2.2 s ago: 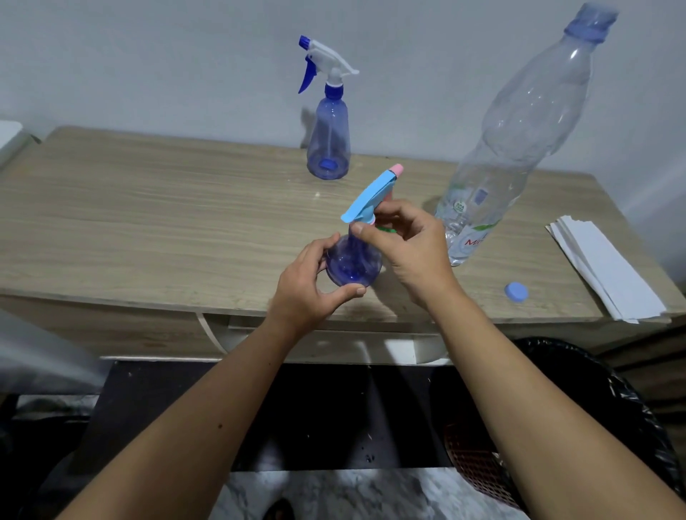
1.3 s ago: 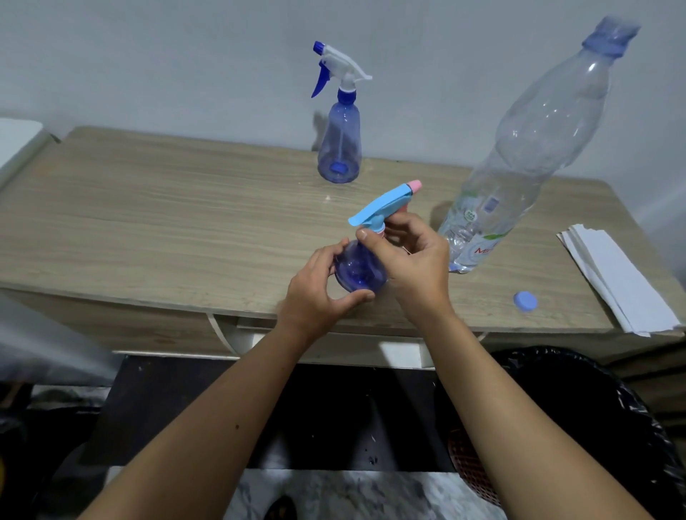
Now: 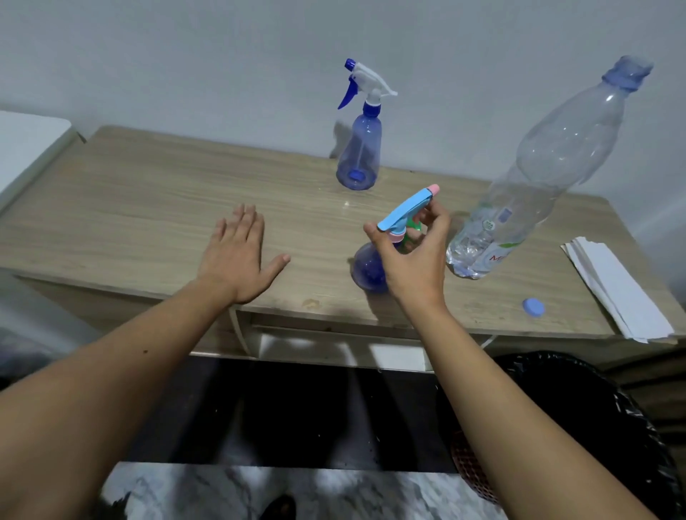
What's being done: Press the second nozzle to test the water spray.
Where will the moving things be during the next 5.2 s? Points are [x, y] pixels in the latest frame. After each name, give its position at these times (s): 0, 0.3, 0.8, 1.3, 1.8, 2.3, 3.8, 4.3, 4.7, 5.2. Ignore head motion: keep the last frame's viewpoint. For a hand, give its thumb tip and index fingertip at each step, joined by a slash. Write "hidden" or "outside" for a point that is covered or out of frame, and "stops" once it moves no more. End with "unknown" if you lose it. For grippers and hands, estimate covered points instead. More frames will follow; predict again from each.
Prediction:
round purple spray bottle with blue and pink nozzle: [387, 247] [374, 263] [354, 271] [347, 285] [347, 283] [353, 283] [381, 236] [314, 171] [296, 133] [296, 137]
left hand: [288, 251]/[257, 212] [279, 251]/[248, 214] [277, 253]/[248, 217] [278, 255]/[249, 218] [278, 255]/[248, 219] [278, 255]/[249, 217] [385, 294]/[374, 243] [330, 220]/[301, 178] [320, 174]/[292, 139] [315, 177]/[292, 144]
right hand: [366, 228]/[416, 204] [383, 217]/[373, 226] [349, 214]/[353, 220] [328, 228]/[352, 246] [334, 227]/[337, 225] [343, 235]/[350, 233] [363, 215]/[373, 195] [318, 164]/[331, 152] [297, 115]/[308, 108] [298, 119]/[306, 113]

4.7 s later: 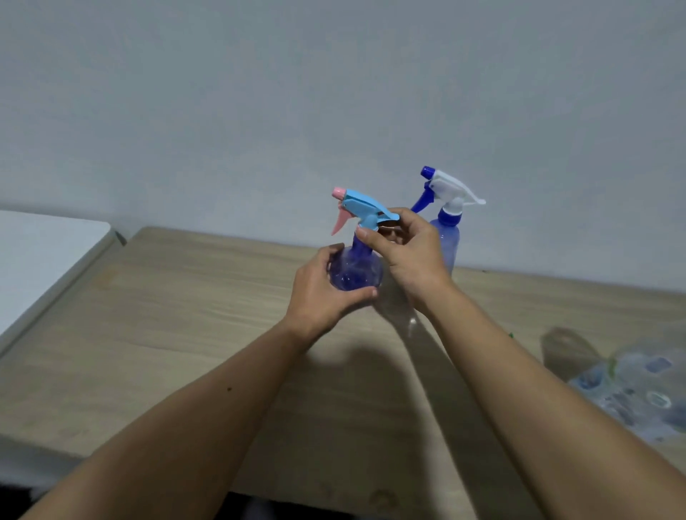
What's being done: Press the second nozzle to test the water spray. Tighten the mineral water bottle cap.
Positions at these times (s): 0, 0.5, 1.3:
left hand: [384, 294]/[347, 245] [374, 290]/[345, 248] [375, 336]/[315, 276]
right hand: [360, 229]/[372, 218] [358, 228]/[367, 220] [392, 295]/[406, 269]

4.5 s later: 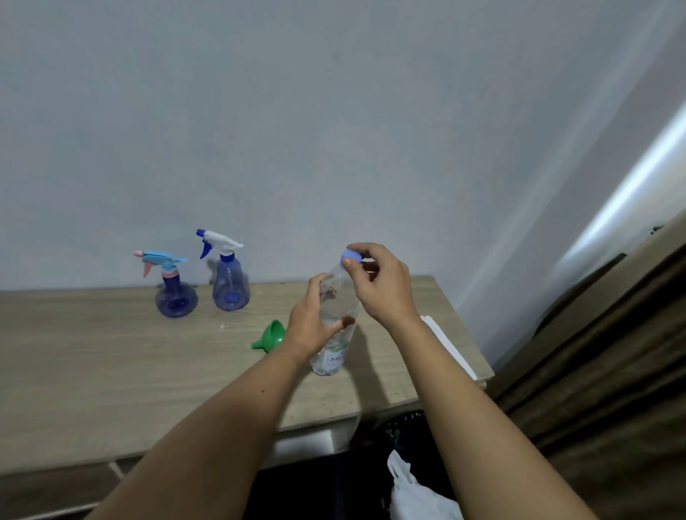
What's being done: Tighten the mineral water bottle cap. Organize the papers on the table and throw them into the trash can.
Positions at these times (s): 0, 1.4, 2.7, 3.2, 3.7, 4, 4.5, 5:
large clear plastic water bottle: [338, 315] [338, 316] [340, 311] [339, 304] [330, 266] [327, 247] [330, 239] [328, 236]
blue bottle cap: [352, 257] [348, 260] [356, 256] [357, 253] [346, 212] [337, 193] [345, 190] [341, 186]
green funnel: [271, 337] [271, 337] [273, 340] [273, 337] [269, 308] [285, 289] stops
left hand: [356, 321]/[331, 278] [355, 325]/[326, 278] [289, 366]/[265, 312] [280, 361]/[268, 326] [280, 327]/[264, 302] [292, 303]/[279, 279] stops
right hand: [348, 259]/[350, 251] [343, 264]/[344, 247] [317, 357]/[359, 318] [314, 349]/[350, 319] [310, 309]/[342, 283] [310, 286]/[341, 263] [314, 278]/[340, 255] [315, 278]/[336, 260]

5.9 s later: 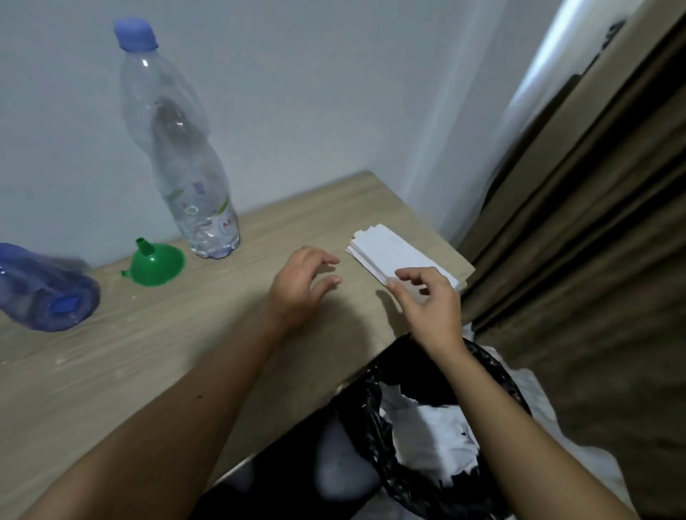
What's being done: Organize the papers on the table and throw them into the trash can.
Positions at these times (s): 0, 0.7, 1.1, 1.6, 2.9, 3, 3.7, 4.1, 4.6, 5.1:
white paper towel sheet: [400, 258] [411, 270] [408, 266] [344, 290] [187, 401] [167, 417] outside outside outside [66, 379]
left hand: [336, 277]/[332, 266] [386, 279]/[380, 270] [369, 256]/[376, 257] [291, 281]/[292, 277] [161, 446]/[142, 395] [137, 470]/[120, 415] outside outside outside [33, 412]/[11, 372]
right hand: [390, 282]/[396, 277] [428, 307]/[428, 313] [447, 284]/[445, 288] [396, 300]/[390, 297] [223, 412]/[218, 368] [206, 428]/[200, 383] outside outside outside [102, 382]/[95, 342]

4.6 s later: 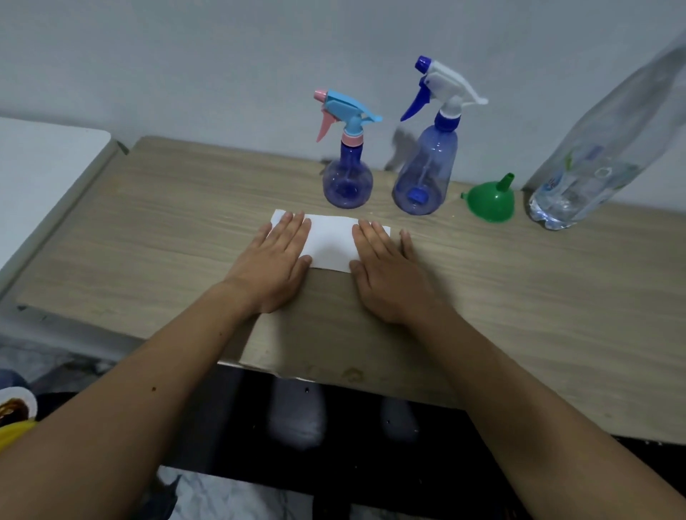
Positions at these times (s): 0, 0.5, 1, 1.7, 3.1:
white paper towel sheet: [331, 241] [402, 251] [497, 277] [576, 322] outside
left hand: [306, 254]/[303, 218] [378, 260]/[375, 223] [471, 285]/[467, 245] [548, 332]/[543, 287] outside
right hand: [355, 258]/[359, 223] [428, 271]/[429, 237] [530, 303]/[528, 266] [619, 358]/[612, 317] outside

